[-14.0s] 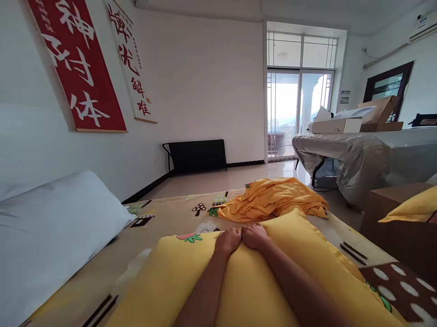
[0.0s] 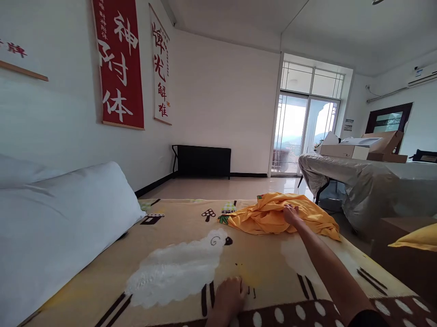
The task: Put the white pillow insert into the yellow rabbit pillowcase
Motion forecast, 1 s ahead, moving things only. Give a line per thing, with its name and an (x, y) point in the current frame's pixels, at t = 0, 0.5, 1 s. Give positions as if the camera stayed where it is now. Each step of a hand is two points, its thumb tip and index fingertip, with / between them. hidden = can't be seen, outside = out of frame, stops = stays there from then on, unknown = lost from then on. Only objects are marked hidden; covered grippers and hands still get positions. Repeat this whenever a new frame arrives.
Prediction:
empty yellow rabbit pillowcase: (287, 216) (307, 193) (317, 272)
left hand: (241, 284)/(241, 292) (246, 281)/(248, 282) (286, 301)/(288, 298)
right hand: (278, 210)/(280, 205) (313, 155)/(311, 141) (291, 305)/(274, 300)

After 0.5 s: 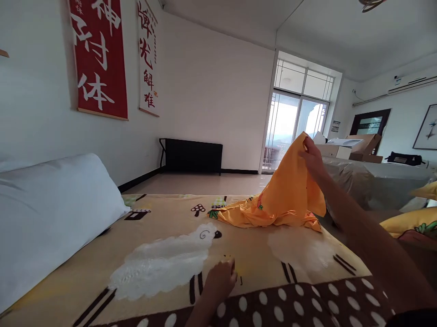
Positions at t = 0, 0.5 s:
empty yellow rabbit pillowcase: (292, 189) (298, 258)
left hand: (234, 271)/(236, 272) (270, 285)/(271, 283)
right hand: (299, 153)/(298, 140) (273, 287)/(258, 283)

